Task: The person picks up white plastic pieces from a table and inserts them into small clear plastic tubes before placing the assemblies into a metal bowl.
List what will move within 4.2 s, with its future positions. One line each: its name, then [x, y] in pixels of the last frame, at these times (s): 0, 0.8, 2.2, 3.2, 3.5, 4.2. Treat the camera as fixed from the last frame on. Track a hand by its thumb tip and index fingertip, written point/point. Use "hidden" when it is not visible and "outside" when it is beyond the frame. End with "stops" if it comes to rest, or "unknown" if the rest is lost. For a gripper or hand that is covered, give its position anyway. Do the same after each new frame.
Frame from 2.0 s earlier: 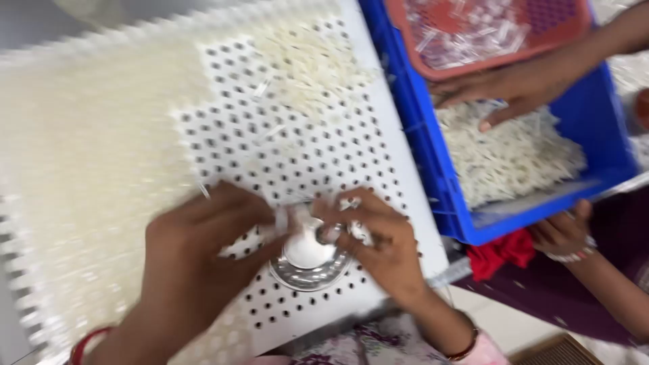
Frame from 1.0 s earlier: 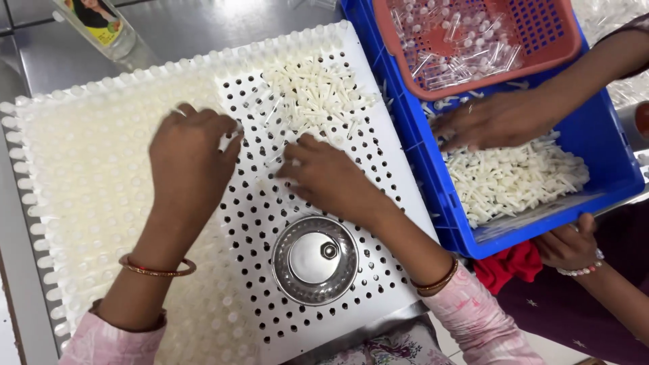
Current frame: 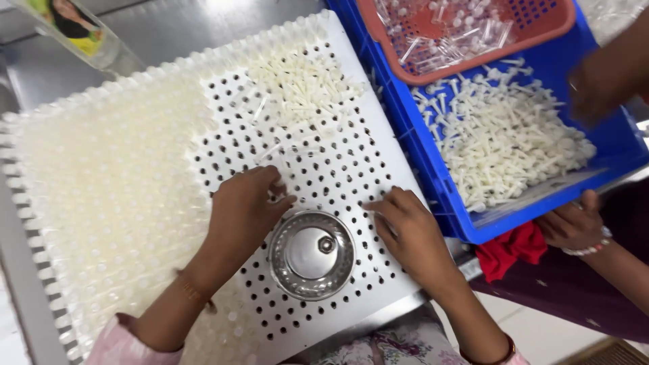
clear plastic tube: [281, 195] [303, 259] [260, 175] hidden hidden hidden
white plastic piece: [369, 211] [382, 212] [269, 168] hidden hidden hidden
clear plastic tube: hidden hidden hidden hidden [415, 223] [315, 244]
white plastic piece: hidden hidden hidden [334, 127] [451, 113] [388, 242]
left hand: [293, 200]/[277, 189] [304, 272]/[309, 256] [277, 177]/[267, 168] [338, 196]/[335, 184] [414, 222]/[409, 209] [317, 263]/[327, 233]
right hand: [380, 225]/[372, 208] [376, 217]/[376, 207] [352, 172]/[346, 140] [338, 131]/[333, 123] [443, 116]/[452, 89] [388, 248]/[395, 243]

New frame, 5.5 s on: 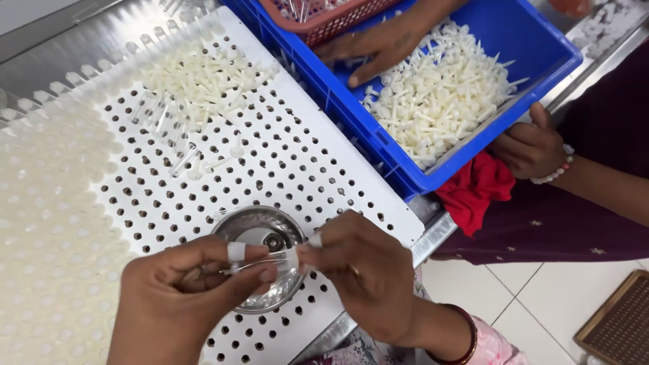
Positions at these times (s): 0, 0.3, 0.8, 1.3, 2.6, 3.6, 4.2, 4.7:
clear plastic tube: [260, 265] [126, 191] [106, 136] hidden hidden hidden hidden hidden
white plastic piece: [290, 261] [130, 189] hidden hidden hidden hidden hidden hidden
clear plastic tube: [185, 159] [185, 159] [185, 159] [150, 162] [282, 278] [54, 200] hidden hidden
white plastic piece: hidden hidden [243, 140] [326, 243] [316, 295] [86, 188] hidden hidden
clear plastic tube: hidden hidden hidden hidden hidden hidden [166, 141] [250, 290]
white plastic piece: hidden hidden hidden hidden hidden hidden [226, 141] [331, 212]
left hand: [261, 277]/[257, 258] [131, 192]/[121, 192] [95, 147]/[106, 136] [175, 161]/[156, 150] [262, 277]/[263, 272] [82, 200]/[82, 189] [173, 155]/[162, 134] [251, 313]/[258, 273]
right hand: [318, 260]/[307, 253] [252, 194]/[228, 161] [250, 154]/[232, 138] [332, 249]/[326, 236] [320, 291]/[340, 291] [209, 155]/[174, 134] [229, 151]/[230, 137] [336, 215]/[335, 209]

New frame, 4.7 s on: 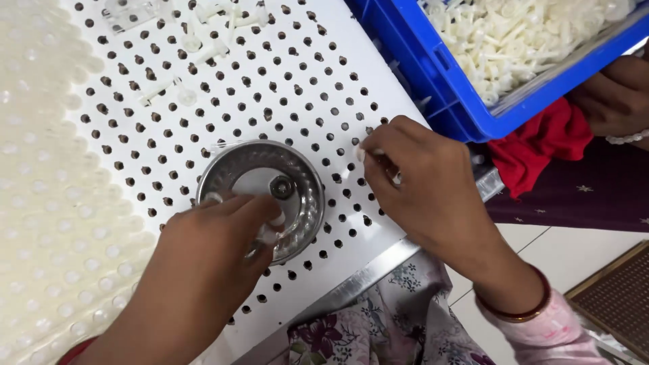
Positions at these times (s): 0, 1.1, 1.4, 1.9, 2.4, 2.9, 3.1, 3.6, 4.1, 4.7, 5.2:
clear plastic tube: [266, 235] [245, 222] [48, 118] [79, 86] hidden hidden hidden hidden hidden hidden hidden
white plastic piece: [365, 155] [279, 217] [53, 115] hidden hidden hidden hidden hidden hidden hidden hidden
clear plastic tube: hidden hidden hidden hidden [134, 16] [224, 199] [267, 235] [272, 186] [258, 253] [103, 77] hidden
white plastic piece: hidden hidden hidden [252, 46] [326, 91] [355, 195] [365, 192] [379, 196] [299, 250] [107, 77] hidden
white plastic piece: hidden hidden hidden hidden hidden hidden hidden hidden hidden [254, 85] [288, 121]
left hand: [267, 259]/[275, 217] [247, 241]/[233, 220] [61, 127]/[42, 116] [70, 94]/[77, 85] [132, 31]/[131, 11] [241, 210]/[243, 191] [257, 249]/[273, 225] [271, 200]/[281, 183] [256, 268]/[252, 241] [102, 90]/[90, 83] [132, 27]/[132, 18]
right hand: [371, 158]/[370, 152] [303, 221]/[298, 212] [247, 97]/[219, 55] [261, 64]/[247, 40] [334, 108]/[294, 62] [356, 198]/[375, 189] [364, 192]/[385, 187] [387, 193]/[385, 184] [319, 251]/[319, 250] [267, 102]/[247, 77] [309, 125]/[283, 115]

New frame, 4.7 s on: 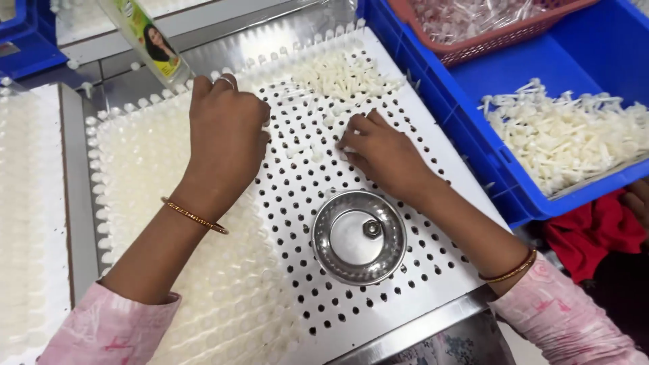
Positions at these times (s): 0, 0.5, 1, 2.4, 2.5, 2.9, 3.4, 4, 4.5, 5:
clear plastic tube: hidden [287, 102] [294, 145] [346, 240] [304, 215] [241, 159] hidden hidden hidden hidden
white plastic piece: [344, 152] [365, 177] [420, 246] [366, 240] [331, 209] [244, 160] hidden hidden hidden hidden
clear plastic tube: hidden hidden hidden hidden hidden hidden [291, 89] [332, 226] [343, 243] [355, 262]
white plastic piece: hidden hidden hidden hidden hidden hidden [417, 215] [421, 218] [424, 208] [393, 284]
left hand: [261, 137]/[259, 131] [277, 108]/[279, 103] [303, 156]/[297, 139] [347, 244]/[342, 226] [319, 216]/[310, 202] [237, 164]/[237, 157] [290, 96]/[292, 86] [331, 239]/[345, 223] [347, 233]/[356, 234] [346, 269]/[351, 258]
right hand: [350, 165]/[341, 147] [379, 183]/[363, 173] [429, 248]/[436, 233] [383, 246]/[386, 238] [389, 223]/[379, 193] [394, 212]/[384, 196] [420, 216]/[423, 207] [419, 221]/[422, 214] [429, 211]/[430, 205] [401, 277]/[417, 278]

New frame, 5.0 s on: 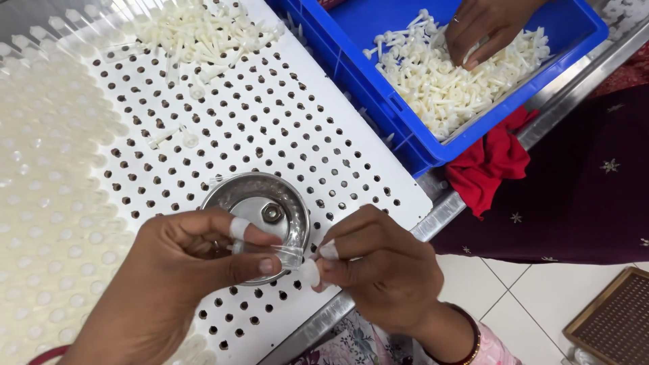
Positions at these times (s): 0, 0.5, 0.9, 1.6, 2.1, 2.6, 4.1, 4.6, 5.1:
clear plastic tube: [272, 254] [242, 248] [70, 160] hidden hidden hidden hidden hidden hidden
white plastic piece: [308, 272] [272, 242] [81, 155] hidden hidden hidden hidden hidden hidden
clear plastic tube: hidden hidden hidden hidden [111, 70] [257, 243] [136, 158] [137, 149] hidden
white plastic piece: hidden hidden hidden [281, 86] [335, 150] [339, 179] [138, 158] hidden hidden
white plastic piece: hidden hidden hidden [290, 104] [351, 169] [349, 188] [351, 190] [361, 195] [344, 203]
left hand: [262, 265]/[268, 251] [247, 258]/[239, 245] [81, 161]/[72, 157] [120, 111]/[120, 94] [122, 87]/[106, 57] [254, 258]/[262, 237] [128, 166]/[135, 157] [134, 161]/[137, 150] [168, 107]/[155, 92]
right hand: [318, 261]/[330, 260] [290, 244]/[286, 238] [210, 152]/[179, 133] [281, 96]/[268, 85] [346, 145]/[333, 127] [352, 184]/[337, 169] [367, 204]/[340, 186] [369, 209]/[351, 187] [347, 210]/[338, 192]

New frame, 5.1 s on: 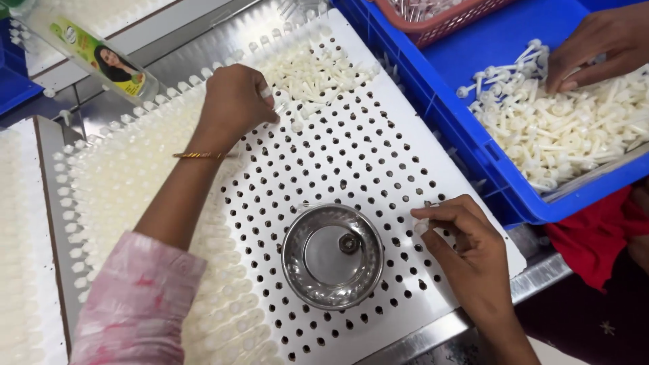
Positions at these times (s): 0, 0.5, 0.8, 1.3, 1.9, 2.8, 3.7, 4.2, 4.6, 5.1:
clear plastic tube: [276, 105] [319, 270] [334, 250] [323, 273] [216, 171] [203, 171] hidden hidden hidden hidden
white plastic piece: [422, 226] [412, 232] [419, 234] [392, 298] [229, 167] [213, 174] hidden hidden hidden hidden
clear plastic tube: hidden hidden hidden hidden hidden [268, 209] [267, 216] [309, 230] [347, 244] [344, 275]
white plastic piece: hidden hidden hidden hidden hidden [295, 126] [397, 204] [407, 249] [411, 250] [394, 282]
left hand: [274, 118]/[265, 105] [327, 285]/[324, 256] [341, 260]/[336, 238] [318, 267]/[321, 258] [237, 179]/[220, 165] [223, 182]/[209, 170] [267, 224]/[262, 206] [331, 275]/[342, 259] [345, 253]/[354, 234] [333, 285]/[332, 267]
right hand: [424, 234]/[416, 214] [416, 235]/[435, 226] [419, 236]/[436, 235] [398, 293]/[419, 296] [371, 183]/[360, 178] [294, 130]/[284, 127] [381, 196]/[394, 196] [417, 255]/[421, 247] [416, 257]/[422, 249] [395, 293]/[407, 288]

